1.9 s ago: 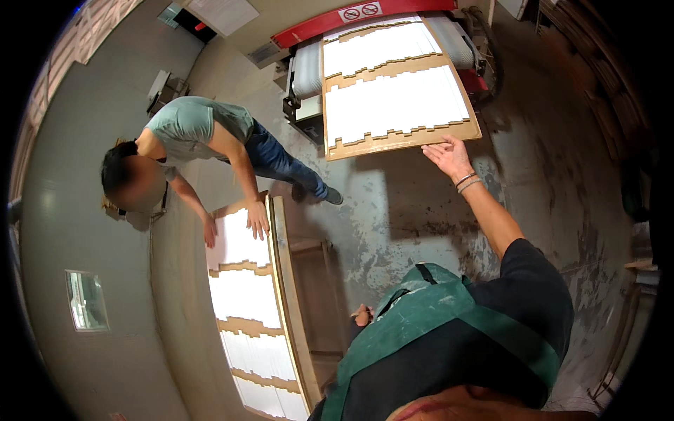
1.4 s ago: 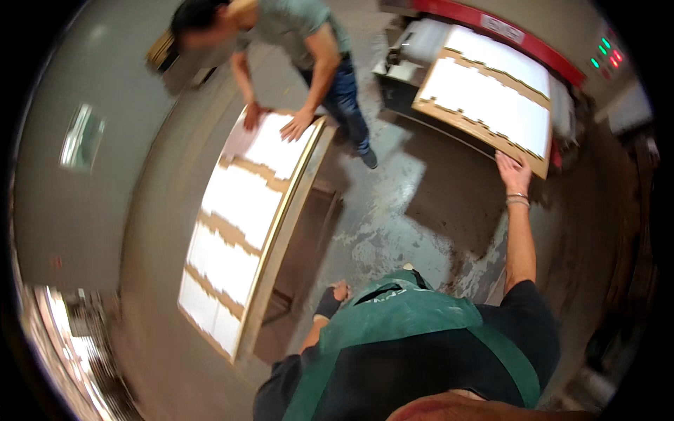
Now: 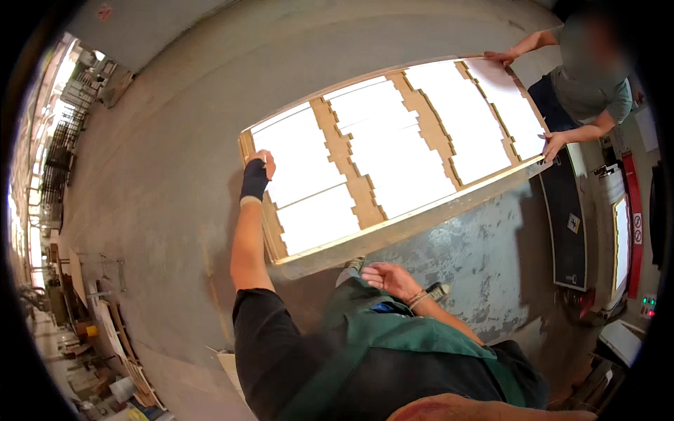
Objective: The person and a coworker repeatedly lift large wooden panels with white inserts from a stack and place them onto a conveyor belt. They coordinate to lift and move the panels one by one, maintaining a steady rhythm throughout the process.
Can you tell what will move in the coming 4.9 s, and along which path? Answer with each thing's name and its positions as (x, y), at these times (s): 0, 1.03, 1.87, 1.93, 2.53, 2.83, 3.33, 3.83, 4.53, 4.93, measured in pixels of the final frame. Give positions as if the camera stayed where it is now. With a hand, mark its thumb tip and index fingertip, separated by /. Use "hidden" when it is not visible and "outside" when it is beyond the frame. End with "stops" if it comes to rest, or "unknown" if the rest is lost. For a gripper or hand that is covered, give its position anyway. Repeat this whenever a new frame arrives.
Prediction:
wooden panel with white strips: (395, 147) (395, 147) (218, 397) outside hidden hidden hidden hidden hidden hidden
left hand: (267, 157)/(271, 162) (193, 160)/(195, 171) (104, 305)/(111, 313) (109, 324)/(118, 329) unknown
right hand: (382, 264)/(373, 265) (263, 245)/(265, 249) outside outside unknown

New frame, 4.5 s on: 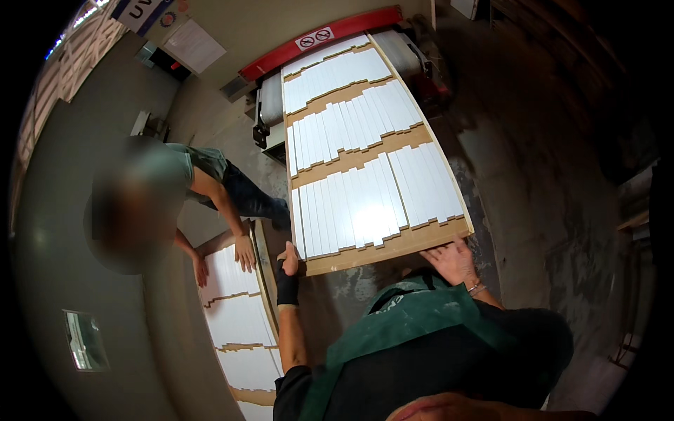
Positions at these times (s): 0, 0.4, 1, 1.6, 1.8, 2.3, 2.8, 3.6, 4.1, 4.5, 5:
wooden panel with white strips: (356, 137) (345, 144) (201, 144) (205, 123) (195, 131) (189, 215) (253, 268) (257, 250) (234, 263) stops
wooden panel with white strips: (242, 337) (242, 337) (242, 337) (242, 337) (242, 337) (242, 337) (242, 337) (242, 337) (242, 337) (241, 364) (233, 357)
left hand: (290, 244)/(297, 257) (298, 229)/(307, 236) (234, 264)/(243, 271) (244, 264)/(251, 271) (241, 274)/(248, 280) (243, 335)/(249, 341) (279, 363)/(285, 367) (292, 376)/(297, 377) (260, 409)/(265, 408) (239, 406)/(241, 406) (231, 403)/(234, 404)
right hand: (458, 235)/(436, 232) (405, 218)/(398, 220) (260, 179)/(260, 185) (254, 147)/(256, 153) (244, 151)/(247, 156) (239, 223)/(241, 224) (289, 261)/(289, 259) (290, 241)/(297, 235) (285, 354)/(286, 356) (271, 394)/(274, 396) (268, 402)/(270, 403)

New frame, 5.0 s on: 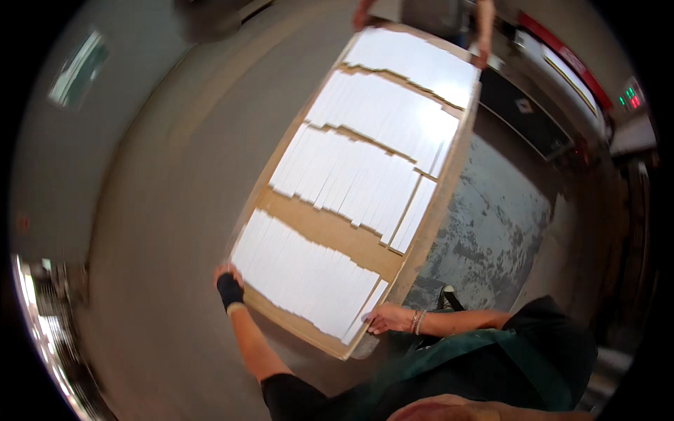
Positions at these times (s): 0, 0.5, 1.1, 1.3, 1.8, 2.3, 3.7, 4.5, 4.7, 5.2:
wooden panel with white strips: (353, 174) (362, 151) (455, 146) (496, 161) (583, 185) (595, 167) (599, 118) (583, 112) (608, 107) (598, 99)
left hand: (224, 266)/(229, 272) (213, 266)/(224, 275) (280, 250)/(280, 269) (318, 246)/(316, 265) (400, 197)/(393, 217) (429, 175)/(422, 198) (456, 121)/(450, 139) (442, 123)/(444, 142) (433, 153)/(434, 172) (420, 201)/(422, 218)
right hand: (367, 318)/(364, 322) (374, 313)/(374, 320) (459, 285)/(450, 293) (493, 291)/(481, 294) (535, 281)/(526, 278) (544, 279)/(535, 275) (574, 228)/(565, 219) (554, 197)/(552, 199) (556, 190)/(553, 191) (558, 177)/(553, 176)

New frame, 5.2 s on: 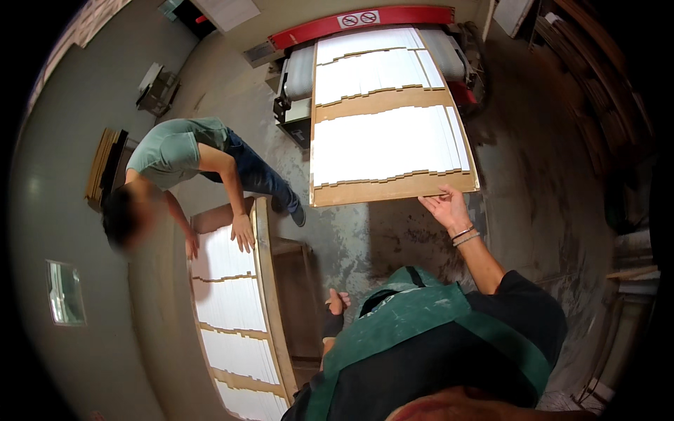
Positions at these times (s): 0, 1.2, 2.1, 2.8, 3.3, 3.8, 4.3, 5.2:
wooden panel with white strips: (381, 107) (385, 117) (405, 81) (391, 79) (391, 79) (391, 79) hidden hidden
wooden panel with white strips: (234, 324) (234, 324) (234, 324) (234, 324) (234, 324) (234, 324) (234, 324) (264, 358)
left hand: (330, 287)/(347, 293) (364, 320)/(376, 327) (377, 337)/(389, 340) (377, 350)/(390, 353) (364, 363)/(376, 365) (353, 383)/(365, 383) (366, 394)/(377, 394) (238, 388)/(234, 387)
right hand: (442, 186)/(437, 188) (452, 128)/(443, 127) (455, 87)/(449, 94) (425, 137)/(423, 141) (407, 253)/(406, 259) (387, 313)/(390, 313) (376, 307)/(378, 307) (349, 392)/(351, 393)

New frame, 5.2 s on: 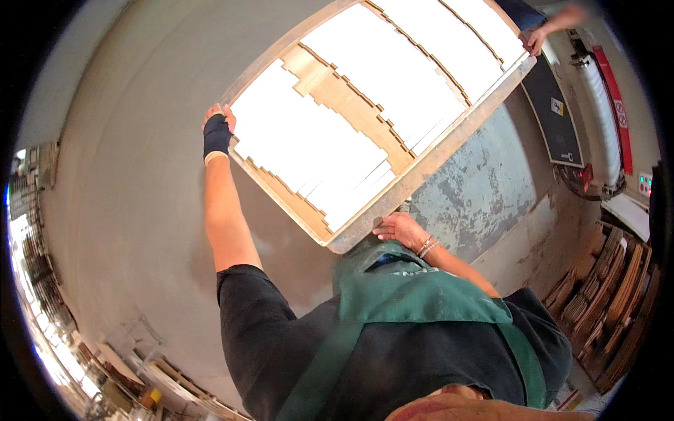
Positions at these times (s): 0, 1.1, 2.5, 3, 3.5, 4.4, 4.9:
wooden panel with white strips: (369, 95) (425, 65) (486, 66) (489, 72) (492, 89) (475, 83) (452, 89)
left hand: (228, 110)/(218, 108) (240, 84)/(233, 105) (271, 65)/(256, 79) (270, 66)/(256, 81) (269, 68)/(264, 87) (269, 68)/(261, 81) (269, 69)/(258, 84)
right hand: (387, 217)/(384, 220) (405, 192)/(387, 192) (435, 246)/(422, 232) (436, 251)/(424, 237) (433, 254)/(423, 242) (425, 253)/(414, 239) (421, 250)/(413, 235)

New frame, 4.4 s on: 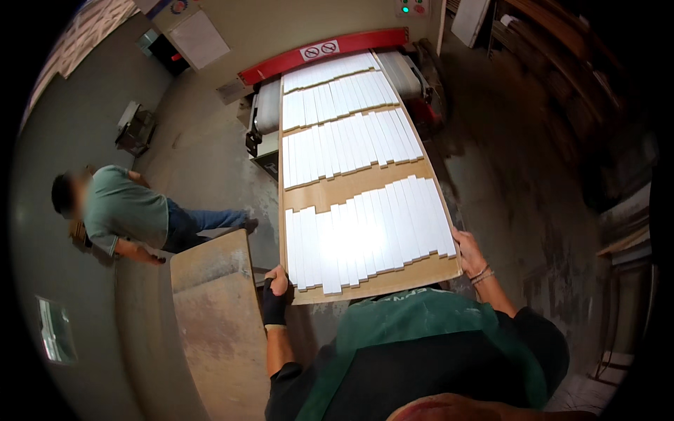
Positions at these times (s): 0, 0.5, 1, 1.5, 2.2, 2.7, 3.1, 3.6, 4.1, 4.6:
wooden panel with white strips: (353, 153) (351, 178) (347, 192) (428, 230) (328, 238) (318, 278) (312, 299) (315, 292) (331, 278) (425, 274)
left hand: (280, 268)/(284, 278) (281, 266)/(286, 279) (274, 265)/(277, 277) (278, 279)/(295, 275) (294, 293)/(313, 286) (297, 302)/(315, 290) (291, 298)/(310, 287) (288, 270)/(306, 260) (291, 252)/(306, 239) (349, 297)/(364, 293)
right hand: (454, 229)/(442, 234) (451, 231)/(440, 235) (462, 246)/(445, 246) (478, 255)/(458, 253) (436, 255)/(424, 251) (430, 280)/(431, 286) (419, 291)/(409, 285) (438, 310)/(429, 301) (445, 321)/(435, 314) (494, 342)/(484, 337)

